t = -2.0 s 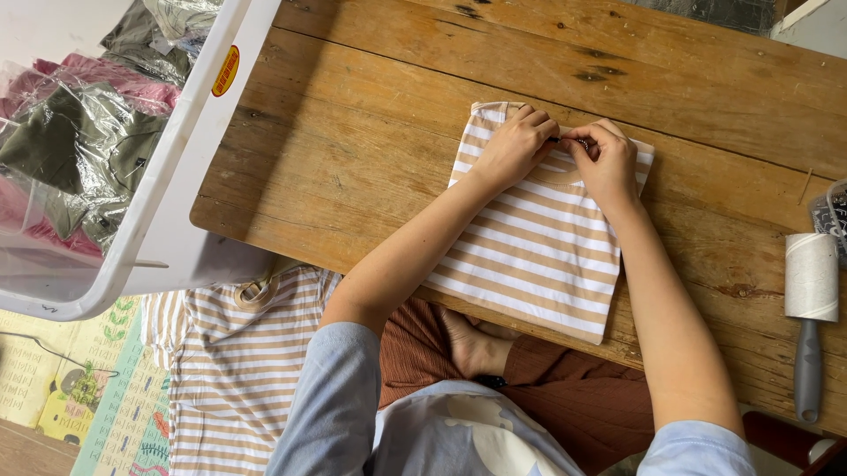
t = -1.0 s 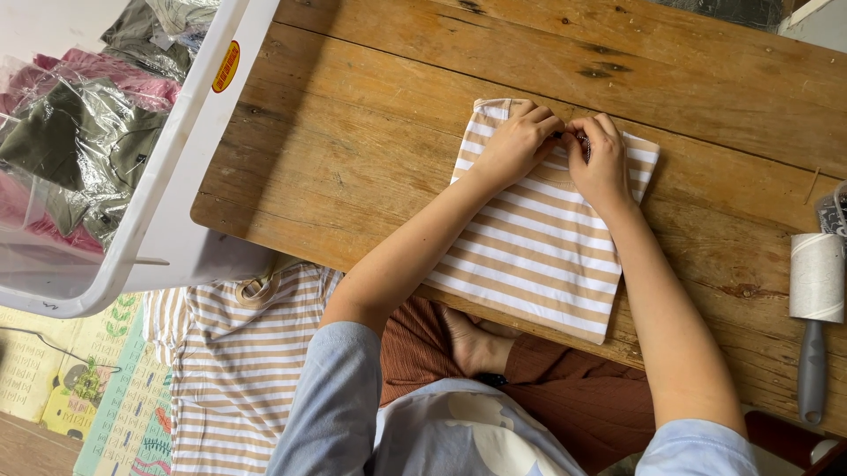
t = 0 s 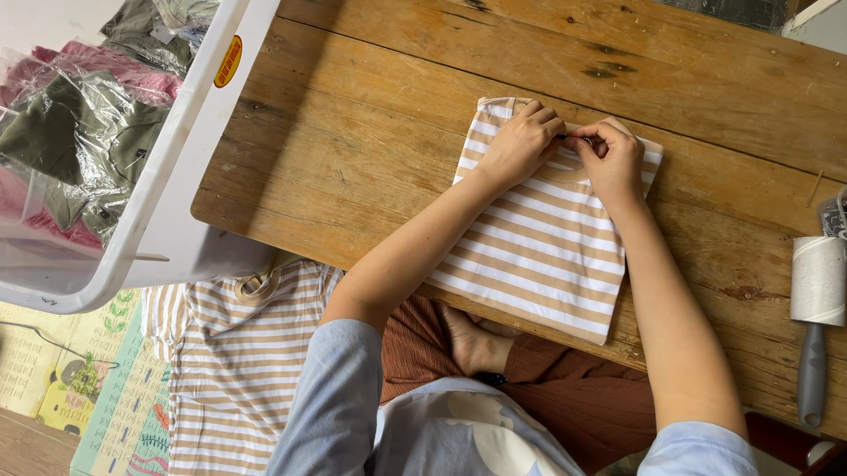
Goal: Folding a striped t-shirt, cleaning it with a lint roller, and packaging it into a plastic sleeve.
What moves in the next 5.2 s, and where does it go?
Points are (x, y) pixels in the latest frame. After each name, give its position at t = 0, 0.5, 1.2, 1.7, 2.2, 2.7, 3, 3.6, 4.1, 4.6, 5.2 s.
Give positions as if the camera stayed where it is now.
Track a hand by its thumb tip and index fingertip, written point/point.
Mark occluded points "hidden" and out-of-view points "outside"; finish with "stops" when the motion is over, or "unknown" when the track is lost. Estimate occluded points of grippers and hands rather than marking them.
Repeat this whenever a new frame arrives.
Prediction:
black and white hang tag: hidden hidden hidden hidden hidden outside outside (550, 129) (551, 135) (549, 146) (543, 150)
left hand: (556, 141)/(554, 135) (552, 142)/(552, 133) (552, 135)/(547, 132) (539, 127)/(535, 122) (534, 131)/(533, 121) (541, 135)/(545, 121) (540, 137)/(541, 125) (538, 130)/(544, 111) (541, 130)/(552, 112) (538, 140)/(546, 136) (539, 148)/(547, 139)
right hand: (567, 139)/(574, 135) (566, 138)/(573, 133) (568, 136)/(571, 134) (577, 134)/(577, 130) (651, 137)/(648, 131) outside outside (550, 137)/(557, 123) (555, 130)/(560, 127) (575, 122)/(574, 124) (606, 147)/(597, 137)

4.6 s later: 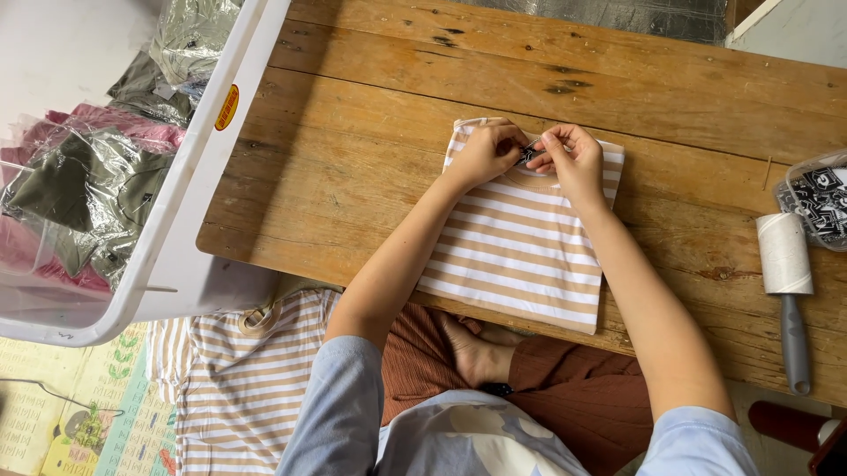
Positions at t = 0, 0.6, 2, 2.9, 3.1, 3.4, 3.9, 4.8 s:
left hand: (516, 152)/(524, 148) (518, 159)/(524, 150) (529, 154)/(519, 116) (532, 150)/(532, 128) (533, 152)/(535, 131) (536, 154)/(535, 143) (533, 159)/(534, 151) (529, 154)/(530, 147)
right hand: (548, 132)/(547, 135) (579, 153)/(570, 145) (553, 156)/(555, 151) (546, 146)/(546, 144) (540, 153)/(541, 150) (538, 154)/(538, 150) (541, 150)/(543, 146) (534, 156)/(537, 151)

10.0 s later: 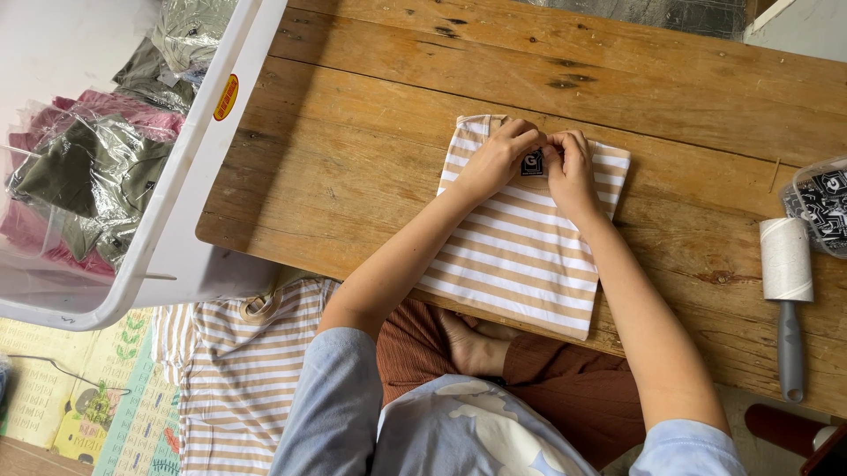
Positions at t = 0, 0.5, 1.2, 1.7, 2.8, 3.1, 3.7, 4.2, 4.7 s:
black and white hang tag: (532, 163) (531, 163) (529, 162) (532, 160) (555, 149) (543, 146) (527, 148) (530, 151) (542, 153)
clear plastic sleeve: hidden hidden hidden hidden hidden hidden hidden (753, 466) outside
left hand: (536, 145)/(540, 146) (534, 146)/(535, 141) (534, 146)/(535, 142) (534, 144)/(537, 140) (541, 159)/(551, 160) (522, 172)/(536, 163) (519, 164)/(534, 154) (522, 166)/(538, 155) (532, 164)/(552, 151)
right hand: (546, 146)/(544, 147) (539, 146)/(541, 144) (541, 145)/(542, 144) (544, 141)/(547, 141) (583, 139)/(576, 132) (659, 222)/(651, 210) (655, 411)/(668, 402) outside/(763, 465) outside

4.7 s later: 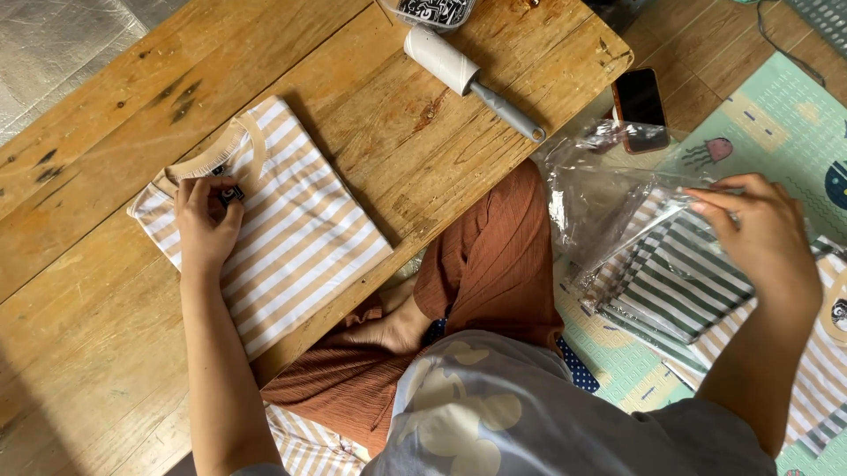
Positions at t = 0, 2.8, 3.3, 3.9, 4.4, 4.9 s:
folded beige and white striped t-shirt: (265, 225) (265, 225) (265, 225) (265, 225) (265, 225) (251, 252)
clear plastic sleeve: (629, 198) (713, 247) (625, 232) (436, 200) (118, 373) (96, 348)
left hand: (233, 207)/(233, 184) (548, 211)/(556, 196) (581, 251)/(569, 181) (289, 259)/(286, 185) (158, 419)/(106, 423) (182, 438)/(179, 396)

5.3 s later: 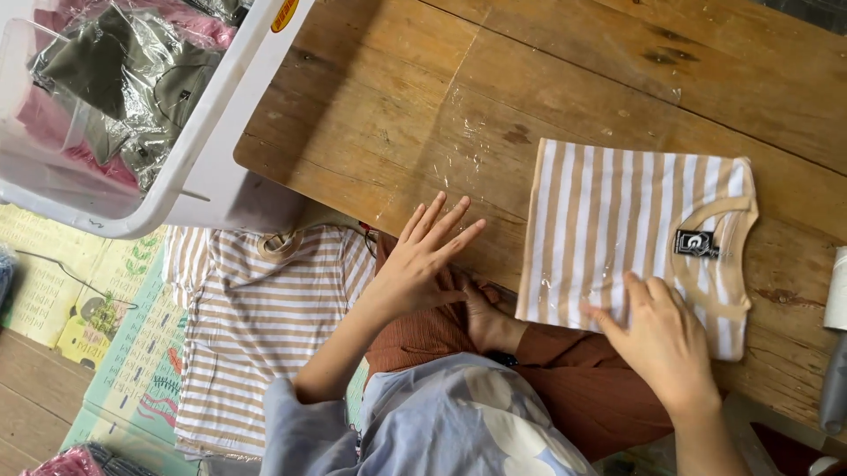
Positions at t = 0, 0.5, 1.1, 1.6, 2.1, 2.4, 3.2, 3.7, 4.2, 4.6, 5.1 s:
folded beige and white striped t-shirt: (635, 245) (634, 256) (634, 208) (664, 206) (627, 215) (606, 207) (533, 189) (498, 160) (428, 99) (396, 79) (404, 76)
black and white hang tag: (693, 243) (693, 243) (667, 213) (647, 189) (650, 224) (652, 247) (580, 235) hidden hidden hidden (442, 111)
clear plastic sleeve: (543, 159) (435, 127) (412, 132) (424, 120) (455, 131) (449, 131) (438, 115) (434, 114) (405, 94) (402, 85) (410, 87)
left hand: (463, 296)/(480, 225) (431, 242)/(423, 205) (464, 177)/(455, 148) (491, 138)/(491, 108) (538, 159)/(523, 173) (539, 181)/(525, 184) (532, 202)/(544, 163) (516, 200)/(536, 165) (496, 182)/(512, 154) (494, 179)/(505, 150) (345, 98)/(315, 59)
right hand: (587, 309)/(632, 268) (598, 328)/(593, 276) (627, 188)/(635, 183) (695, 220)/(685, 200) (625, 209)/(608, 200) (550, 258)/(563, 252) (494, 225)/(498, 165) (507, 224)/(504, 163) (429, 162)/(429, 98) (386, 128)/(397, 72) (519, 151)/(531, 92)

